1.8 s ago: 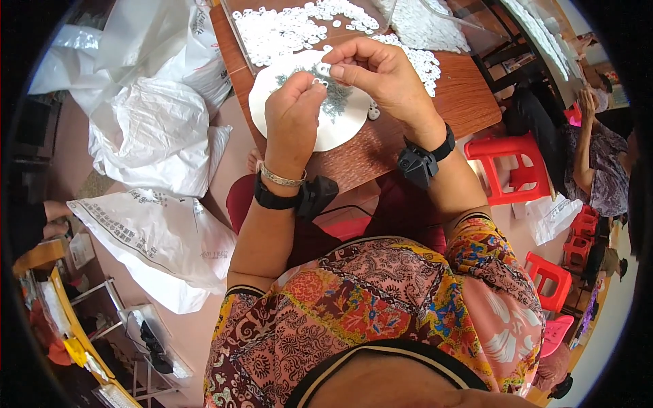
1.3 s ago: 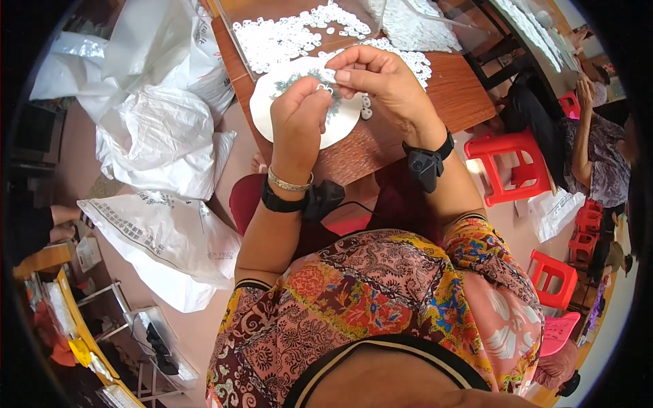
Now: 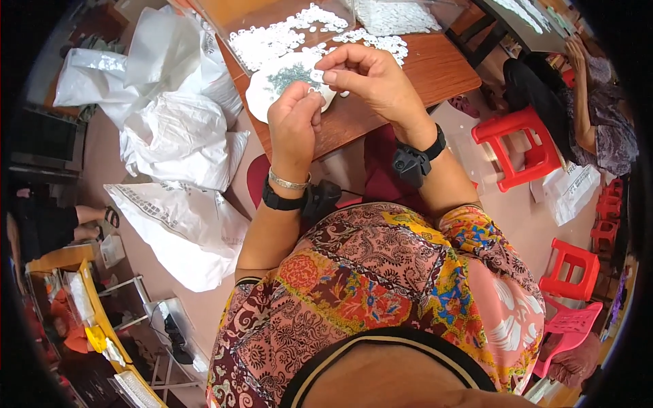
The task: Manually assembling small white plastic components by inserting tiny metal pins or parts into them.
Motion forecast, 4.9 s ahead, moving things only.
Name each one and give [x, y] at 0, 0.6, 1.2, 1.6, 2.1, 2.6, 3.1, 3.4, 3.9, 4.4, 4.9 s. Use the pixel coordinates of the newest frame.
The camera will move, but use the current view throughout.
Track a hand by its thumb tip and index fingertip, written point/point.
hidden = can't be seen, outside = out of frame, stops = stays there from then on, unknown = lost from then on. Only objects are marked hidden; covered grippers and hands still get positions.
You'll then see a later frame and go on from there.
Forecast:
white plastic base piece: [313, 90] [310, 95] [320, 99] [321, 105] [315, 106] [310, 92] hidden hidden hidden hidden hidden
white oval plastic cover: [317, 75] [312, 87] [319, 91] [320, 99] [315, 104] [310, 89] hidden hidden hidden hidden hidden
left hand: [314, 95]/[319, 107] [310, 96]/[318, 109] [306, 94]/[320, 103] [307, 96]/[321, 105] [300, 100]/[313, 111] [287, 98]/[308, 107] [261, 94]/[282, 99] [260, 95]/[282, 100] [283, 95]/[300, 102] [307, 98]/[319, 107] [299, 100]/[302, 109]
right hand: [327, 78]/[319, 69] [322, 91]/[314, 83] [324, 104]/[319, 86] [318, 109]/[312, 91] [312, 109]/[309, 100] [313, 92]/[311, 78] [361, 16]/[361, 11] [377, 63]/[372, 57] [357, 57]/[355, 56] [322, 102]/[316, 97] [314, 101]/[304, 90]

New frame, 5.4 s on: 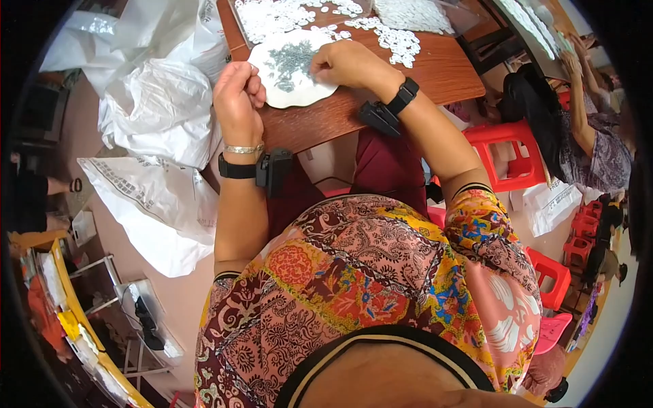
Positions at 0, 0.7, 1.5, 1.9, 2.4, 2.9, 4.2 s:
white plastic base piece: [253, 67] [256, 69] [304, 68] [307, 67] [307, 72] [284, 69] [320, 75]
left hand: [244, 64]/[254, 71] [248, 67]/[256, 75] [302, 71]/[308, 82] [306, 70]/[309, 83] [307, 74]/[312, 85] [280, 68]/[287, 75] [315, 76]/[322, 87]
right hand: [319, 73]/[316, 70] [302, 77]/[302, 72] [318, 54]/[311, 57] [317, 58]/[313, 63] [312, 67]/[314, 73] [372, 45]/[372, 41] [341, 66]/[326, 60]

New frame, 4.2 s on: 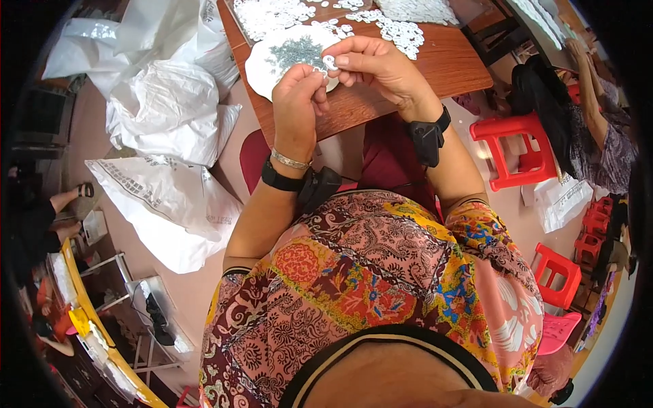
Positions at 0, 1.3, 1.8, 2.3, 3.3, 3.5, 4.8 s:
white oval plastic cover: [330, 62] [327, 58] [324, 62] [320, 66] [323, 79] [322, 80] hidden
left hand: [315, 72]/[323, 82] [316, 75]/[320, 85] [316, 77]/[320, 86] [312, 73]/[320, 82] [309, 75]/[323, 84] [308, 78]/[322, 87] [284, 66]/[303, 72]
right hand: [340, 60]/[325, 55] [334, 59]/[326, 54] [334, 61]/[326, 57] [324, 79]/[319, 65] [322, 86]/[318, 72] [320, 85]/[317, 75] [400, 68]/[403, 62]

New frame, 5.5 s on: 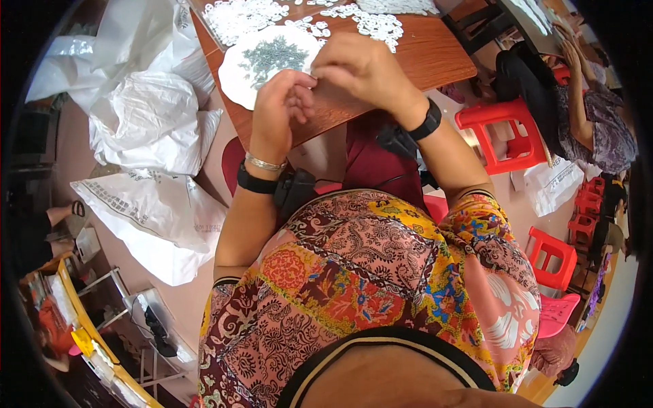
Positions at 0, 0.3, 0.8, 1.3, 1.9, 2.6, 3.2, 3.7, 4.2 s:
white plastic base piece: [313, 76] [312, 84] [290, 77] [221, 92] [240, 88] [243, 88] [242, 87] [256, 85] [273, 82]
tiny metal pin: hidden hidden hidden hidden hidden hidden hidden [281, 54] [281, 71]
left hand: [289, 74]/[308, 85] [302, 79]/[314, 92] [280, 79]/[295, 83] [217, 93]/[225, 102] [240, 94]/[248, 106] [244, 93]/[251, 103] [243, 92]/[250, 103] [256, 90]/[263, 102] [274, 88]/[279, 100]
right hand: [323, 69]/[324, 65] [322, 86]/[321, 81] [293, 77]/[284, 70] [290, 73]/[290, 70] [278, 57]/[276, 56] [289, 61]/[284, 59] [281, 67]/[287, 60] [282, 58]/[282, 58] [283, 65]/[283, 72]

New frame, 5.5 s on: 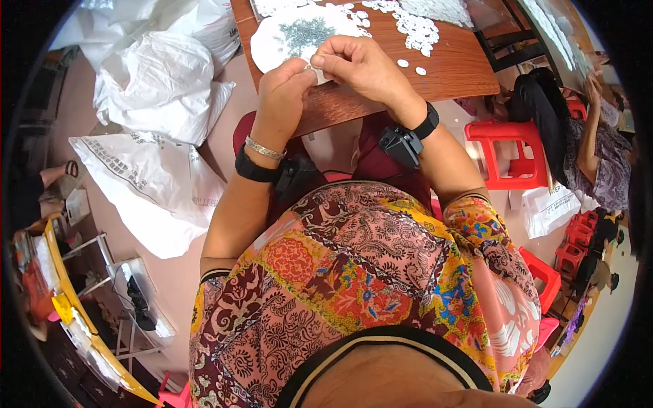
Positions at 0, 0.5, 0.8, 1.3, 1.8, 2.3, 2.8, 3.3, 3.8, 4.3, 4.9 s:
white plastic base piece: [309, 66] [311, 66] [309, 68] [297, 65] [317, 73] [323, 73] [323, 73] [322, 73] [323, 74] [319, 74] [320, 81]
white oval plastic cover: [403, 63] [403, 63] [403, 63] [402, 63] [375, 63] [331, 68] [328, 61] [330, 60] [328, 63] [325, 71] [323, 76]
left hand: [310, 73]/[309, 86] [312, 71]/[313, 86] [311, 74]/[314, 88] [297, 69]/[299, 82] [317, 77]/[321, 90] [319, 75]/[332, 83] [319, 78]/[325, 85] [319, 77]/[325, 87] [321, 79]/[327, 89] [319, 77]/[326, 90] [315, 73]/[327, 86]
right hand: [316, 60]/[321, 70] [316, 61]/[317, 70] [313, 66]/[321, 67] [405, 57]/[403, 47] [382, 50]/[378, 46] [338, 63]/[334, 60] [339, 59]/[330, 52] [339, 59]/[332, 53] [338, 63]/[331, 56] [331, 78]/[325, 65] [327, 88]/[324, 68]

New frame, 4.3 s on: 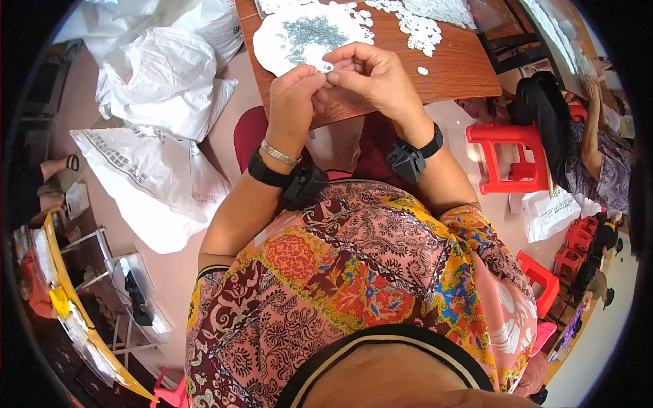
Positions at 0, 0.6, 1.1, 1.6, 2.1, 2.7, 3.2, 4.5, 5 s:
white plastic base piece: hidden hidden hidden hidden hidden hidden hidden [316, 69] [289, 59]
left hand: [320, 74]/[326, 87] [316, 70]/[328, 83] [306, 68]/[320, 81] [308, 68]/[323, 82] [304, 70]/[318, 85] [293, 63]/[308, 71] [307, 71]/[320, 82] [314, 70]/[318, 79] [281, 57]/[285, 64]
right hand: [332, 75]/[326, 62] [327, 85]/[325, 66] [319, 81]/[316, 62] [322, 80]/[317, 65] [318, 77]/[315, 64] [429, 10]/[431, 8] [406, 41]/[409, 37] [319, 63]/[329, 75] [317, 51]/[317, 50]

